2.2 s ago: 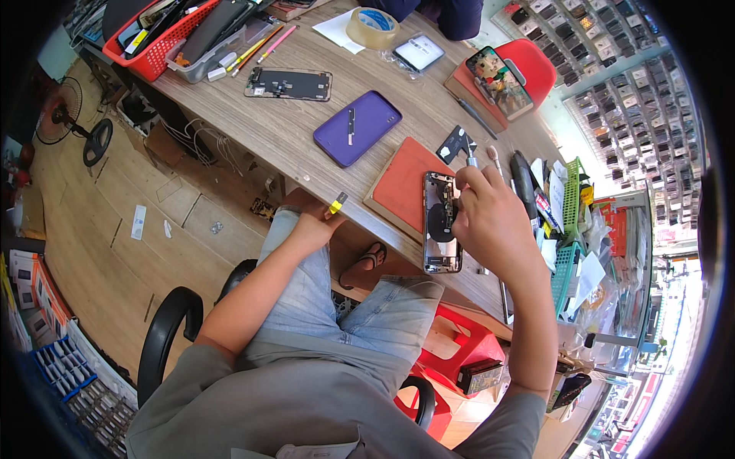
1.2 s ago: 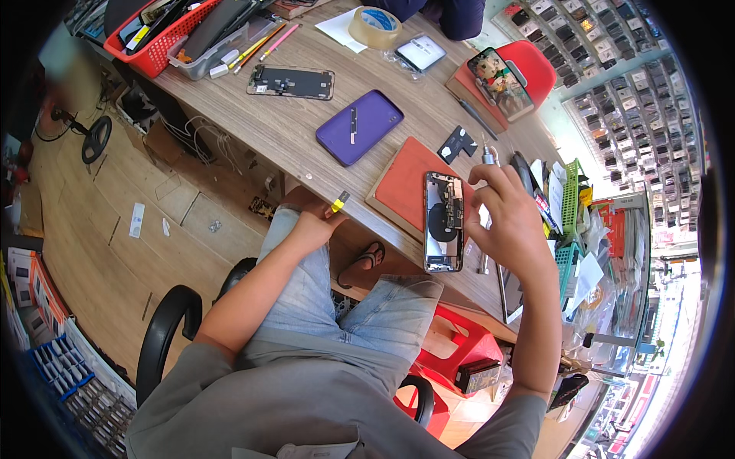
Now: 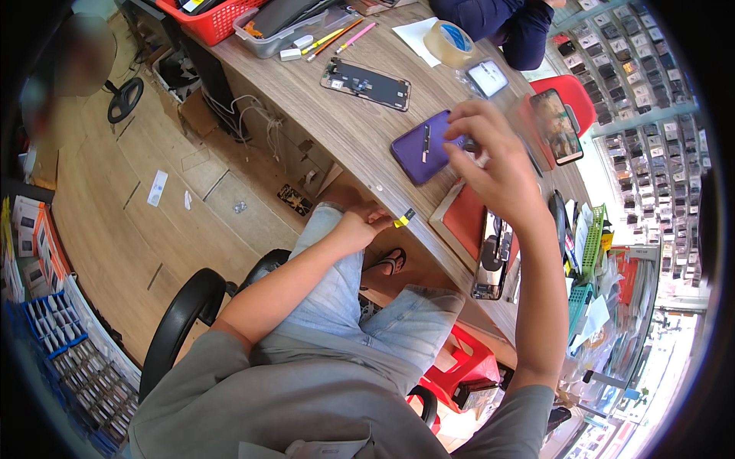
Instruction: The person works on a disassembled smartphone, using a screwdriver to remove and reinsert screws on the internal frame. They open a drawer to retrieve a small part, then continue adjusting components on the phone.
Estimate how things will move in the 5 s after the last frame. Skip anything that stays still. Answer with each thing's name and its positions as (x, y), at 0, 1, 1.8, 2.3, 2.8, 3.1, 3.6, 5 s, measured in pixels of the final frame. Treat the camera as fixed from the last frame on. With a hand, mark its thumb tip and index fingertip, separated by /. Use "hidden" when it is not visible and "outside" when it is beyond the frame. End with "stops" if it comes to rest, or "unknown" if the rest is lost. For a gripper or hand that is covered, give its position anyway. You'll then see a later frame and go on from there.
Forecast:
silver-blue precision screwdriver: (471, 147) (539, 295) (521, 295) (520, 293) (520, 292) (519, 292) hidden (502, 262)
disassembled smartphone body: (494, 255) (494, 255) (494, 255) (494, 255) (486, 248) (485, 247) (481, 247) (485, 235)
left hand: (389, 223)/(386, 219) (391, 211)/(390, 204) (393, 144)/(387, 136) (483, 248)/(480, 237) (487, 286)/(488, 279) (485, 286)/(487, 279) (451, 292)/(475, 271) (453, 272)/(474, 253)
right hand: (452, 151)/(455, 141) (541, 295)/(550, 287) (521, 298)/(531, 294) (522, 296)/(531, 291) (522, 295)/(530, 289) (520, 293)/(528, 287) (492, 270)/(504, 258) (537, 265)/(542, 267)

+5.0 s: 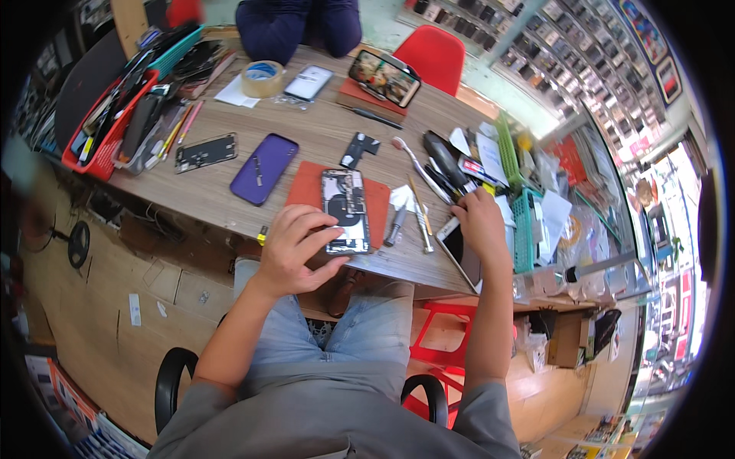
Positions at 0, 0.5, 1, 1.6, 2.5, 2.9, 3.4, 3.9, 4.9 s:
dark gray precision screwdriver: hidden (458, 204) (403, 237) (393, 243) (380, 238) (415, 214) (453, 187) (502, 165) (508, 207)
bubble-wrap package: hidden hidden hidden hidden hidden hidden (518, 57) (518, 57) (547, 128)
left hand: (339, 259)/(338, 232) (340, 259)/(338, 233) (345, 260)/(344, 236) (348, 261)/(346, 237) (345, 260)/(347, 236) (341, 260)/(340, 238) (338, 263)/(342, 236) (334, 267)/(333, 219) (332, 266)/(327, 217)
right hand: (454, 207)/(462, 206) (473, 186)/(456, 188) (397, 241)/(397, 221) (382, 249)/(383, 238) (368, 244)/(370, 233) (350, 240)/(353, 224) (436, 185)/(443, 170) (503, 130)/(493, 139) (518, 166)/(519, 169)

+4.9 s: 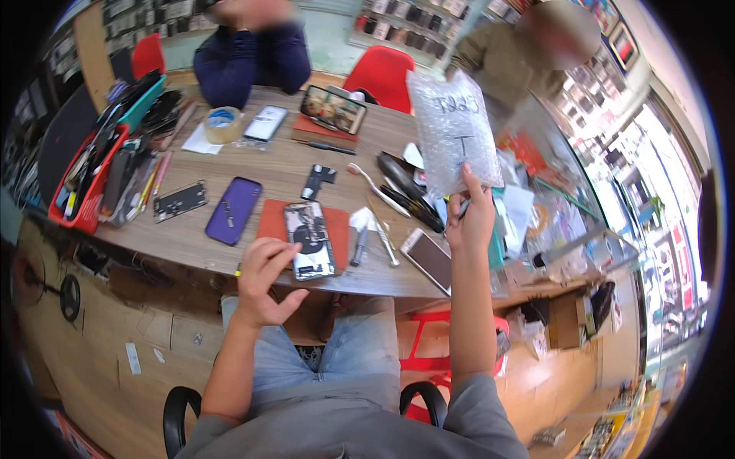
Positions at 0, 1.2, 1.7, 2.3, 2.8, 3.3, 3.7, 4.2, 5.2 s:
dark gray precision screwdriver: (464, 208) hidden hidden hidden hidden (398, 335) (393, 336) stops
bubble-wrap package: (454, 132) (570, 241) hidden hidden hidden hidden hidden hidden hidden
white desk drawer: hidden hidden hidden (158, 267) (152, 284) (153, 295) stops
left hand: (304, 291)/(292, 248) (155, 302)/(144, 289) (172, 276)/(159, 267) (163, 277)/(157, 256) (130, 312)/(131, 308) (152, 307)/(153, 296) (156, 311)/(155, 300) (156, 309)/(151, 287) (138, 292)/(135, 275)
right hand: (465, 168)/(470, 169) (574, 243)/(570, 247) (556, 242)/(557, 241) (576, 270)/(587, 261) (436, 332)/(437, 333) (382, 338)/(387, 342) (377, 341)/(383, 345) stops

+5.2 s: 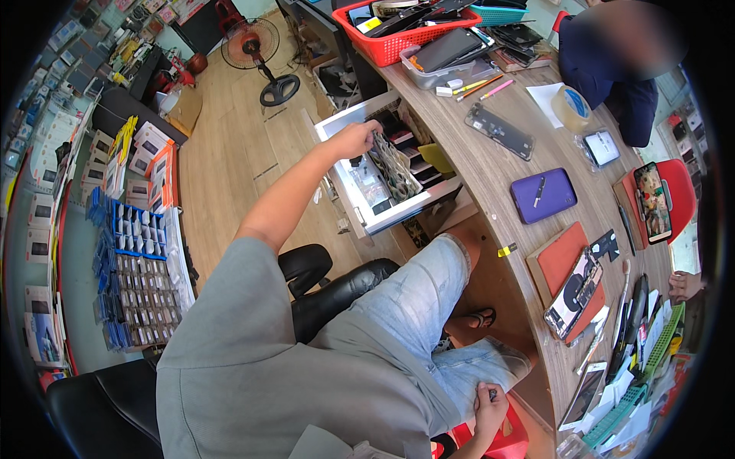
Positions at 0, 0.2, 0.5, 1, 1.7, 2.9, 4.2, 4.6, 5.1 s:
dark gray precision screwdriver: (493, 395) (493, 394) (493, 394) (494, 394) (495, 393) (471, 374) (477, 372) stops
left hand: (369, 145)/(380, 131) (369, 148)/(384, 131) (377, 150)/(385, 135) (379, 149)/(382, 144) (376, 137)/(372, 132) (359, 179)/(370, 176) (375, 150)/(376, 140) (382, 147)/(370, 141) (374, 135)/(372, 126)

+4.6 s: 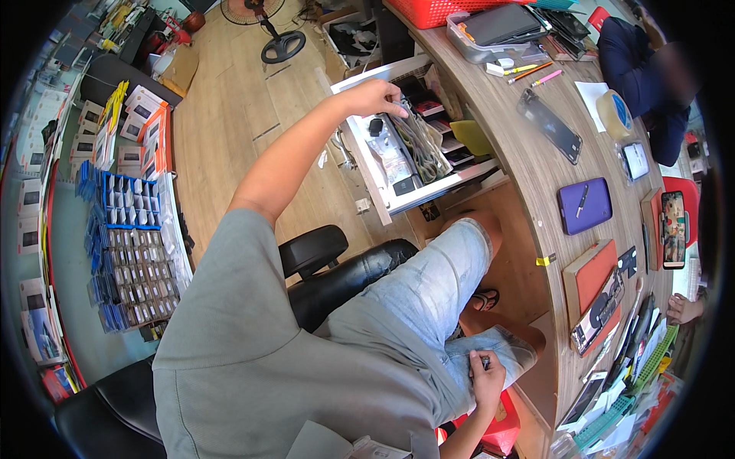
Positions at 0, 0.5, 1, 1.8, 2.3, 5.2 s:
dark gray precision screwdriver: (485, 361) (490, 360) (452, 305) (496, 353) (505, 343) hidden
blue banknotes: hidden (419, 115) (418, 270) (472, 322) (474, 317) hidden
left hand: (405, 117)/(391, 109) (400, 104)/(397, 93) (415, 264)/(412, 250) (436, 150)/(444, 136) (449, 212)/(448, 206) (457, 94)/(465, 86)
right hand: (473, 352)/(472, 358) (475, 349)/(477, 353) (416, 292)/(434, 283) (474, 328)/(472, 327) (466, 323)/(515, 285) unknown

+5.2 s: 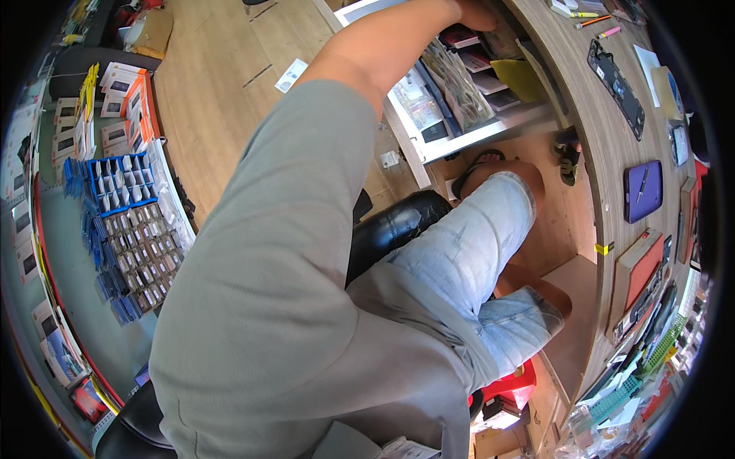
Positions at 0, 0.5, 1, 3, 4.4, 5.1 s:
dark gray precision screwdriver: hidden hidden hidden hidden (650, 338) (657, 325)
left hand: (485, 25)/(491, 17) (487, 32)/(496, 23) (494, 42)/(506, 32) (366, 83)/(350, 97) (604, 317)/(631, 304) (598, 320)/(625, 305)

